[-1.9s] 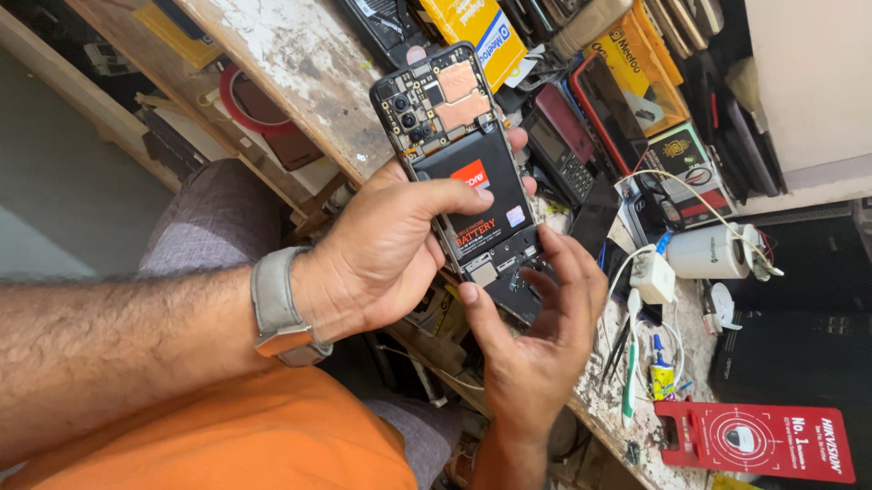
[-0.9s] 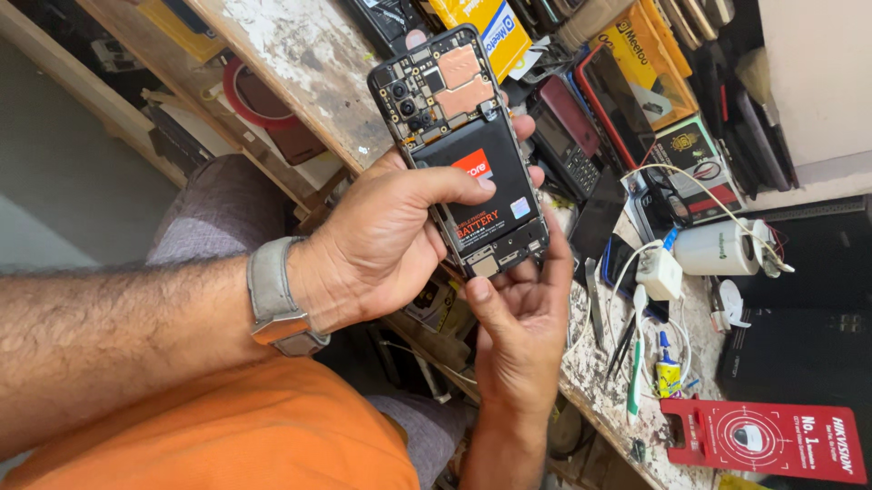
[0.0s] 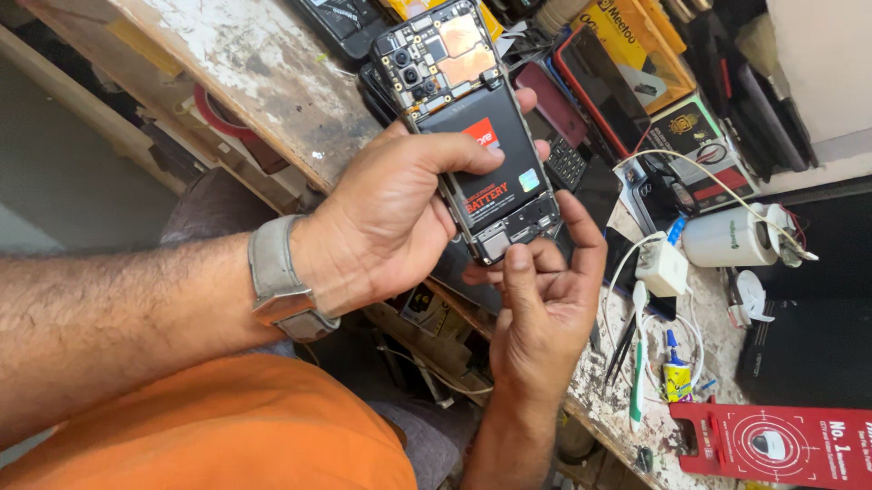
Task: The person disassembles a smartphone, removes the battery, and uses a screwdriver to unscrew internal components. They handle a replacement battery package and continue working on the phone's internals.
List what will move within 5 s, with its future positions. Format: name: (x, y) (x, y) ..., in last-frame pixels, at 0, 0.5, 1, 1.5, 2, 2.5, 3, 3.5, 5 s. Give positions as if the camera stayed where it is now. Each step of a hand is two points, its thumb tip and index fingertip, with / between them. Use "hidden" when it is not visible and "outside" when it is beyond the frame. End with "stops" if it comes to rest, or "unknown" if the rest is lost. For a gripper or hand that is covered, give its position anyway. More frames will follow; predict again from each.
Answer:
opened smartphone with exposed battery: (467, 136) (466, 141) (465, 138) (458, 137) (453, 142) (450, 151) (450, 153) (453, 154) (462, 134)
left hand: (488, 158)/(518, 95) (492, 152)/(515, 109) (493, 150)/(517, 111) (487, 144)/(510, 104) (481, 144)/(498, 111) (473, 118)/(479, 118) (474, 109)/(487, 114) (475, 113)/(486, 115) (480, 131)/(498, 102)
right hand: (512, 247)/(562, 199) (507, 252)/(557, 197) (485, 261)/(541, 213) (492, 268)/(539, 214) (503, 250)/(553, 200) (513, 246)/(545, 193) (524, 241)/(543, 199) (510, 251)/(538, 207) (483, 260)/(550, 190)

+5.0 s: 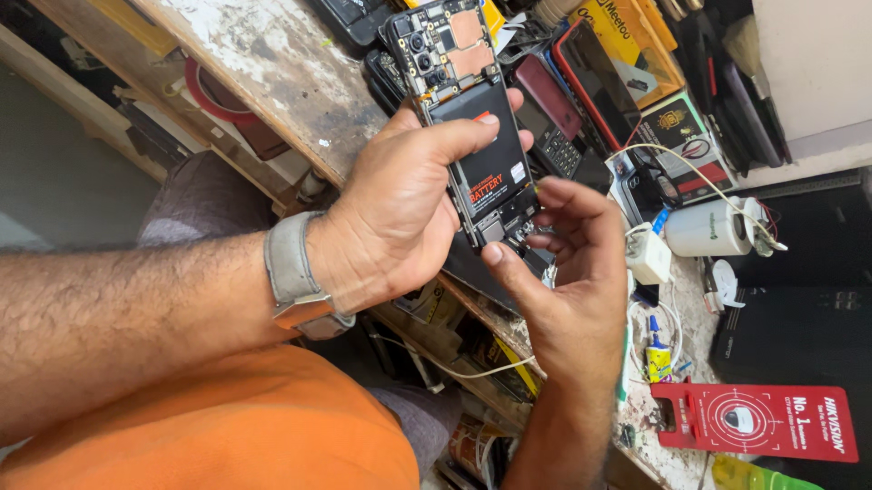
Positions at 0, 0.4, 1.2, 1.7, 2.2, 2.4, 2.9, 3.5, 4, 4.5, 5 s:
opened smartphone with exposed battery: (465, 127) (464, 117) (470, 265) (449, 268) (442, 260) (439, 259) (439, 258) (434, 261) (437, 265) (443, 263) (463, 262)
small black loudspeaker cover: (505, 219) (517, 212) (551, 235) (519, 244) (519, 243) (515, 240) (515, 238) (504, 239) (508, 240) (511, 238) (498, 257)
left hand: (484, 125)/(502, 95) (473, 128)/(495, 80) (433, 247)/(479, 228) (482, 248)/(478, 226) (476, 250)/(510, 187) (479, 247)/(512, 177) (474, 245)/(497, 201) (479, 230)/(492, 206) (481, 244)/(499, 202) (480, 240)/(496, 207) (462, 242)/(504, 180)
right hand: (484, 254)/(552, 185) (495, 243)/(543, 190) (553, 265)/(579, 238) (518, 276)/(551, 253) (526, 275)/(545, 263) (525, 273)/(539, 261) (520, 272)/(537, 255) (512, 275)/(526, 248) (532, 264)/(537, 239) (521, 273)/(539, 248) (506, 289)/(531, 301)

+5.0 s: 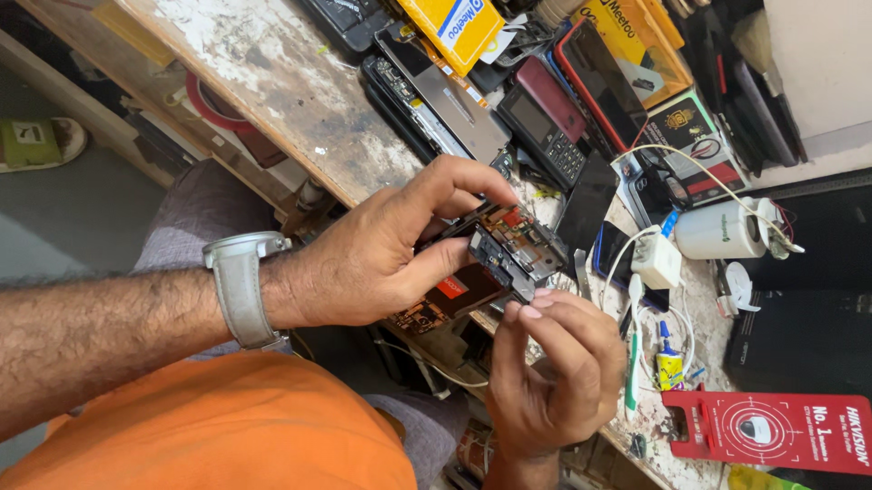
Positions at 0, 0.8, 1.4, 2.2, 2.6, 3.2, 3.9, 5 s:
opened smartphone with exposed battery: (465, 271) (433, 285) (408, 282) (424, 284) (422, 282) (421, 284) (429, 276) (432, 295)
small black loudspeaker cover: (501, 265) (465, 269) (448, 255) (482, 248) (480, 238) (477, 243) (487, 246) (487, 241)
left hand: (464, 249)/(508, 186) (438, 260)/(448, 241) (430, 249)/(436, 231) (457, 247)/(483, 178) (457, 249)/(480, 200) (455, 217)/(461, 222) (460, 213)/(461, 210) (466, 226)/(474, 216)
right hand: (510, 297)/(535, 312) (485, 301)/(495, 289) (531, 280)/(536, 269) (504, 276)/(511, 249) (494, 272)/(508, 242) (478, 269)/(496, 249) (506, 269)/(507, 252) (519, 261)/(520, 237)

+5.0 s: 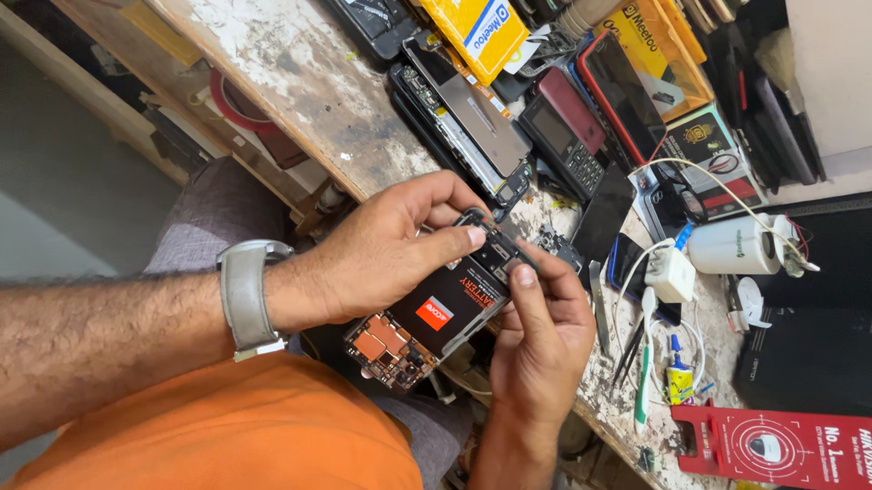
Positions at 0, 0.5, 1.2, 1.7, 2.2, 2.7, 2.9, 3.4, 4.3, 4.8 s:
opened smartphone with exposed battery: (440, 302) (460, 252) (422, 337) (421, 314) (430, 276) (427, 271) (432, 266) (448, 278) (457, 281) (456, 284)
black motherboard cover plate: (560, 250) (560, 250) (560, 250) (560, 250) (572, 269) (629, 270) (644, 270) (621, 289) (563, 246) (541, 247)
small black loudspeaker cover: (496, 250) (476, 180) (352, 315) (341, 349) (359, 332) (364, 333) (374, 332) (393, 342) (394, 343) (397, 349)
left hand: (478, 235)/(485, 226) (453, 182)/(461, 138) (405, 314)/(404, 318) (447, 309)/(457, 301) (447, 256)/(458, 261) (447, 259)/(465, 241) (447, 257)/(468, 235) (465, 275)/(479, 247) (469, 255)/(487, 245) (471, 263)/(481, 241)
right hand: (527, 272)/(528, 248) (464, 309)/(512, 253) (472, 351)/(493, 272) (581, 271)/(599, 253) (582, 269)/(601, 249) (639, 274)/(664, 260) (657, 280)/(685, 269) (637, 301)/(663, 281) (529, 285)/(562, 250) (502, 286)/(543, 239)

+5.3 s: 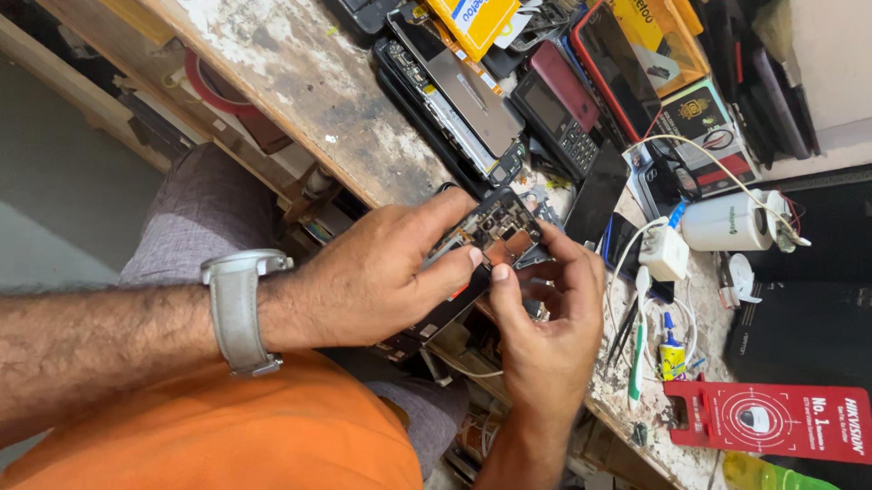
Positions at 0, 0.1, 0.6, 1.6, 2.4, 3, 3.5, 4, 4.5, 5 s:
opened smartphone with exposed battery: (454, 276) (454, 276) (442, 290) (442, 289) (435, 285) (435, 282) (445, 290) (441, 291) stops
black motherboard cover plate: (537, 227) (538, 239) (501, 250) (493, 244) (486, 248) (486, 244) stops
small black loudspeaker cover: (395, 348) (395, 345) (387, 350) (381, 349) (372, 340) (373, 343) (386, 359) stops
left hand: (473, 257)/(478, 232) (471, 255)/(473, 232) (452, 255)/(487, 228) (467, 245)/(483, 250) (480, 221)/(461, 253) (476, 216)/(464, 245) (453, 261)/(496, 243) (452, 254)/(484, 252) (455, 248)/(487, 239) (470, 270)/(522, 233)
right hand: (499, 271)/(539, 226) (510, 273)/(546, 231) (532, 282)/(560, 249) (544, 265)/(546, 244) (530, 273)/(538, 258) (507, 276)/(521, 271) (522, 273)/(534, 268) (516, 273)/(522, 264) (499, 282)/(514, 263) (496, 286)/(511, 265)

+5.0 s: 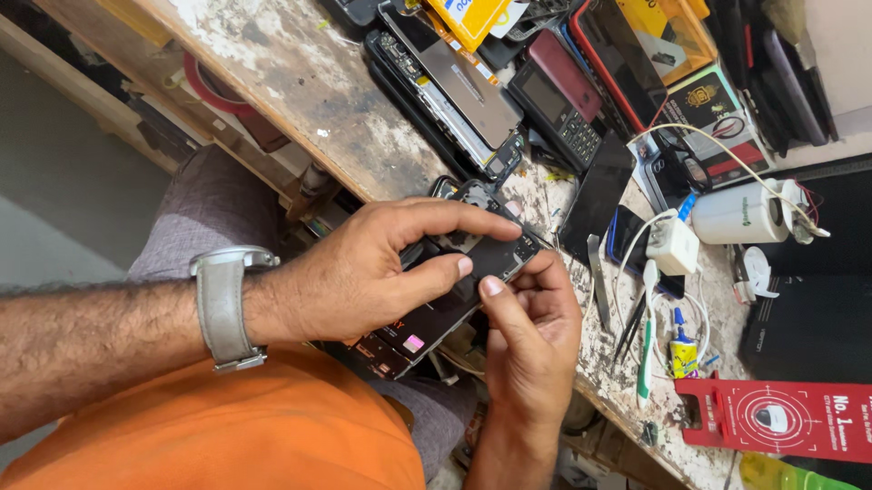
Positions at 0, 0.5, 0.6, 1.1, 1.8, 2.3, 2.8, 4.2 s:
opened smartphone with exposed battery: (435, 283) (433, 288) (434, 288) (426, 257) (422, 205) (424, 207) (424, 211) (419, 217)
black motherboard cover plate: (488, 238) (484, 242) (485, 242) (474, 202) (462, 148) (466, 154) stops
small black loudspeaker cover: (376, 357) (373, 357) (374, 358) (372, 330) (376, 274) (375, 277) (376, 280) (373, 290)
silver precision screwdriver: hidden hidden hidden (569, 308) (606, 326) (609, 312) (584, 297) (542, 231)
left hand: (463, 267)/(516, 228) (461, 273)/(512, 237) (458, 272)/(509, 237) (452, 239)/(503, 172) (441, 180)/(483, 122) (448, 185)/(490, 130) (447, 187)/(491, 131) (466, 195)/(470, 187)
right hand: (494, 283)/(509, 261) (533, 258)/(536, 254) (534, 255)/(536, 251) (587, 289)/(595, 281) (616, 350)/(618, 327) (595, 311)/(613, 301) (576, 297)/(618, 281) (547, 239)/(582, 240)

